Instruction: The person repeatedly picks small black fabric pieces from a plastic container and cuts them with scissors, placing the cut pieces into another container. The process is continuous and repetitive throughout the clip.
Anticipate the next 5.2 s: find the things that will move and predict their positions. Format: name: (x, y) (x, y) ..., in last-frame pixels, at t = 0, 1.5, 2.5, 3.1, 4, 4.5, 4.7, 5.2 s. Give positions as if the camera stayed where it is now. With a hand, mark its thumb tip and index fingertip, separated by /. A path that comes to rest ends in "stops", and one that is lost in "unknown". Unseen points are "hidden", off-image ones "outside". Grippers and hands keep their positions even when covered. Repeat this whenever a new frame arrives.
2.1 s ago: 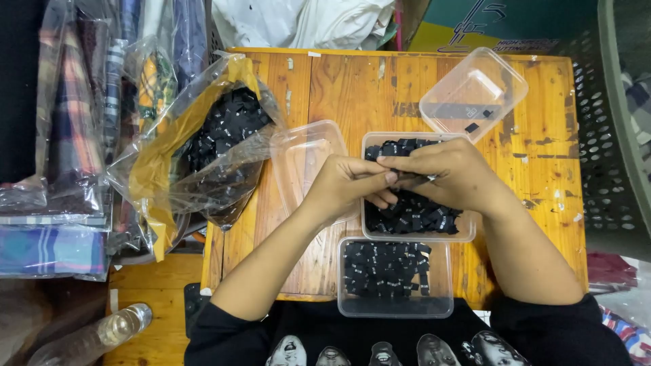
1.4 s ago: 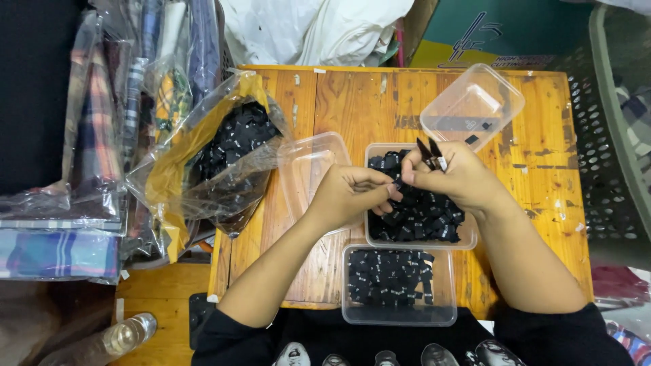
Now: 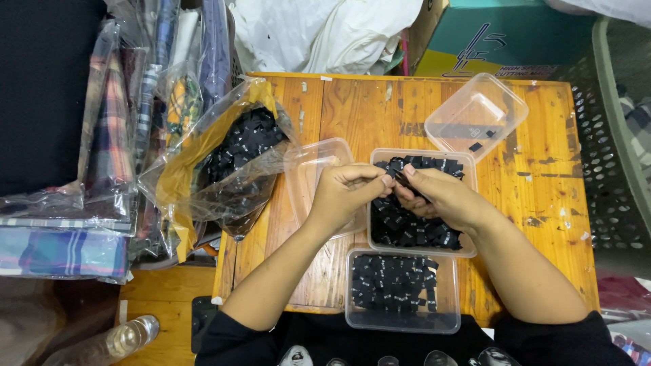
black thread snips: (407, 182) (403, 180) (409, 166) (428, 156) (429, 158) (426, 168) (424, 168) (427, 162)
right hand: (402, 162)/(407, 202) (399, 161)/(410, 199) (415, 150)/(399, 179) (404, 165)/(405, 162) (400, 173)/(400, 169) (395, 183)/(396, 171) (394, 181)/(395, 174) (398, 173)/(398, 169)

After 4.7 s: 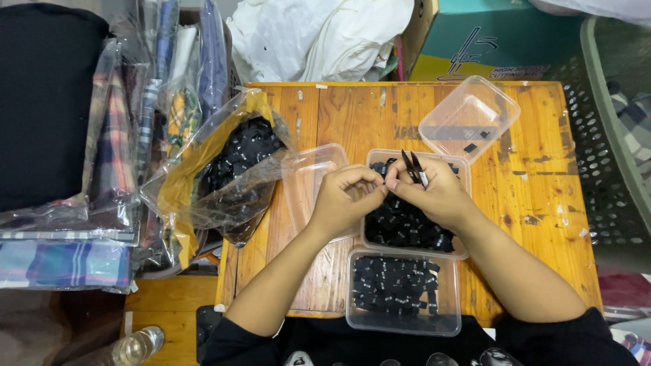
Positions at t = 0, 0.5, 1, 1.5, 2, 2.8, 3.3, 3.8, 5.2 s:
black thread snips: (416, 170) (419, 165) (401, 177) (394, 179) (394, 179) (392, 195) (391, 205) (421, 176) (441, 163)
small black fabric label: (386, 182) (387, 177) (381, 173) (384, 177) (385, 177) (340, 205) stops
left hand: (388, 192)/(386, 185) (387, 182)/(388, 173) (383, 179)/(382, 172) (383, 180)/(382, 175) (383, 178)/(384, 175) (340, 187)/(337, 191) (336, 181)/(328, 193) (380, 215)/(374, 204) (377, 197)/(380, 197)
right hand: (388, 184)/(388, 177) (391, 176)/(391, 171) (405, 159)/(388, 193) (393, 165)/(396, 200) (393, 166)/(399, 200) (399, 164)/(396, 191) (387, 213)/(387, 210) (408, 181)/(404, 179) (425, 177)/(421, 173)

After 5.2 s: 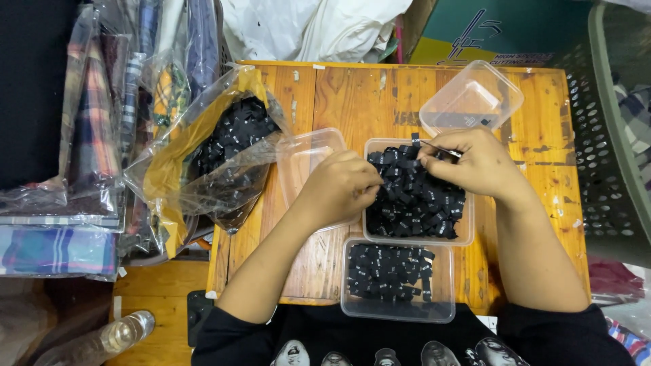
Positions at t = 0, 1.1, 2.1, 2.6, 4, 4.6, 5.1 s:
black thread snips: (445, 151) (450, 142) (448, 142) (475, 119) (352, 94) (308, 129) (295, 142)
nearly empty clear plastic tub: (472, 101) (472, 101) (472, 101) (473, 101) (378, 104) (323, 121) (314, 128)
nearly empty clear plastic tub: (316, 178) (316, 178) (316, 178) (320, 178) (308, 184) (309, 214) (300, 224)
small black fabric label: (416, 140) (417, 139) (419, 145) (445, 120) (347, 115) (306, 150) (293, 160)
left hand: (376, 185)/(380, 185) (388, 193)/(394, 182) (340, 158)/(335, 143) (349, 165)/(339, 149) (316, 176)/(321, 175) (340, 218)/(322, 191) (335, 197)/(320, 198)
right hand: (427, 166)/(423, 162) (432, 141)/(422, 147) (431, 140)/(423, 137) (460, 121)/(453, 110) (346, 110)/(356, 119) (308, 136)/(311, 147) (294, 151)/(294, 152)

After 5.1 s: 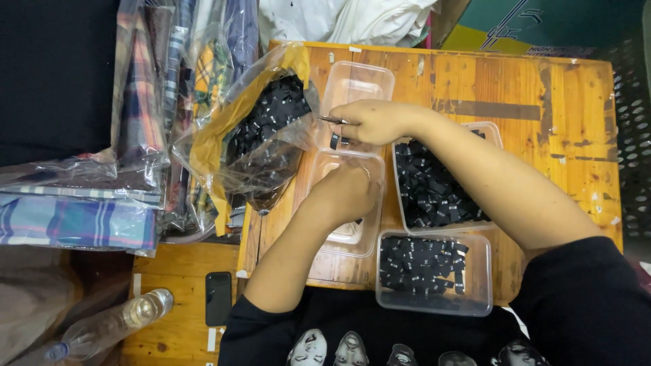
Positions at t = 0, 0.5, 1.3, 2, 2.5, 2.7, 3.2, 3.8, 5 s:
black thread snips: (338, 121) (482, 95) (503, 184) (547, 177) (601, 153) (617, 151) (548, 132) (555, 129) (555, 131)
nearly empty clear plastic tub: (345, 204) (346, 201) (371, 205) (363, 207) (362, 211) (360, 218) stops
clear tub heaped with black labels: (449, 179) (449, 179) (460, 173) stops
clear tub with rows of black labels: (434, 272) (434, 272) (480, 274) (467, 274) (455, 266) stops
small black fabric label: (335, 140) (462, 115) (496, 146) (524, 173) (573, 139) (592, 135) (522, 134) (527, 132) (528, 133)
black fabric scrap: (385, 127) (385, 127) (385, 127) (385, 127) (385, 127) (385, 127) (385, 127) (386, 118) (423, 71)
left hand: (381, 179)/(360, 180) (336, 161)/(351, 160) (351, 164)/(361, 165) (371, 162)/(369, 168) (363, 165)/(364, 171) (379, 179)/(376, 143) (374, 139)/(371, 130) (369, 117)/(369, 129) (416, 85)/(420, 73)
right hand: (338, 131)/(335, 132) (472, 102)/(469, 112) (503, 189)/(495, 187) (545, 173)/(539, 172) (590, 149)/(588, 145) (608, 144)/(604, 144) (535, 132)/(532, 138) (539, 129)/(537, 136) (542, 130)/(542, 144)

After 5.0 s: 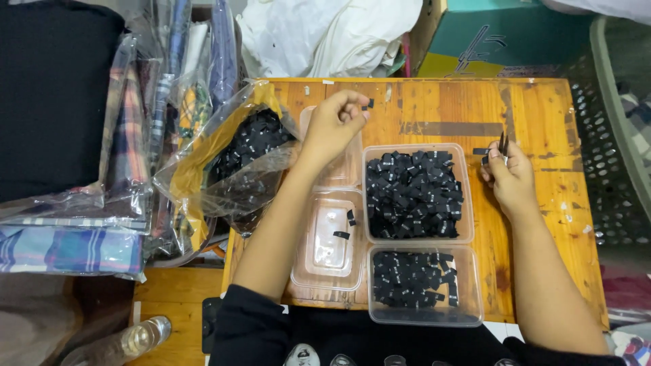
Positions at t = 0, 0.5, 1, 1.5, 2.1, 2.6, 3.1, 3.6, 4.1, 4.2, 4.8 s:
black thread snips: (503, 148) (448, 166) (432, 167) (433, 174) (423, 204) (419, 200) stops
small black fabric label: (480, 151) (417, 167) (405, 166) (393, 166) (404, 181) stops
left hand: (365, 115)/(368, 105) (410, 196)/(412, 161) (379, 171)/(385, 166) (387, 166)/(391, 163) (396, 183)/(400, 179) stops
right hand: (491, 148)/(493, 161) (425, 176)/(423, 174) (407, 176)/(408, 158) (437, 158)/(411, 177) (421, 185)/(408, 207) (417, 182)/(408, 205) stops

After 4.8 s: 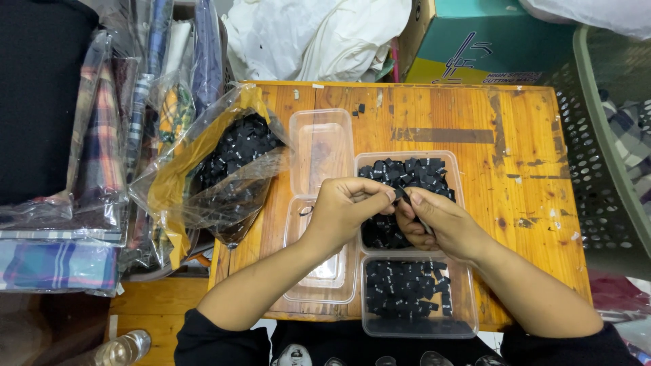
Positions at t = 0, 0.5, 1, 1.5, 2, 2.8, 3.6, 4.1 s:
black thread snips: (415, 209) (447, 200) (434, 224) (443, 198) (439, 192) (418, 217) stops
small black fabric label: (398, 192) (408, 197) (403, 211) (407, 211) (406, 208) (401, 193) (403, 199) (403, 199)
left hand: (393, 196)/(398, 190) (402, 200)/(406, 190) (402, 203)/(409, 204) (408, 220)/(410, 223) (401, 210)/(405, 213) (402, 199)/(404, 195) (404, 205)/(407, 199) (404, 205)/(406, 199)
right hand: (411, 192)/(406, 217) (415, 197)/(419, 193) (397, 221)/(405, 215) (409, 202)/(408, 199) (412, 198)/(409, 201) (421, 193)/(406, 226) (416, 194)/(412, 229) (416, 193)/(413, 228)

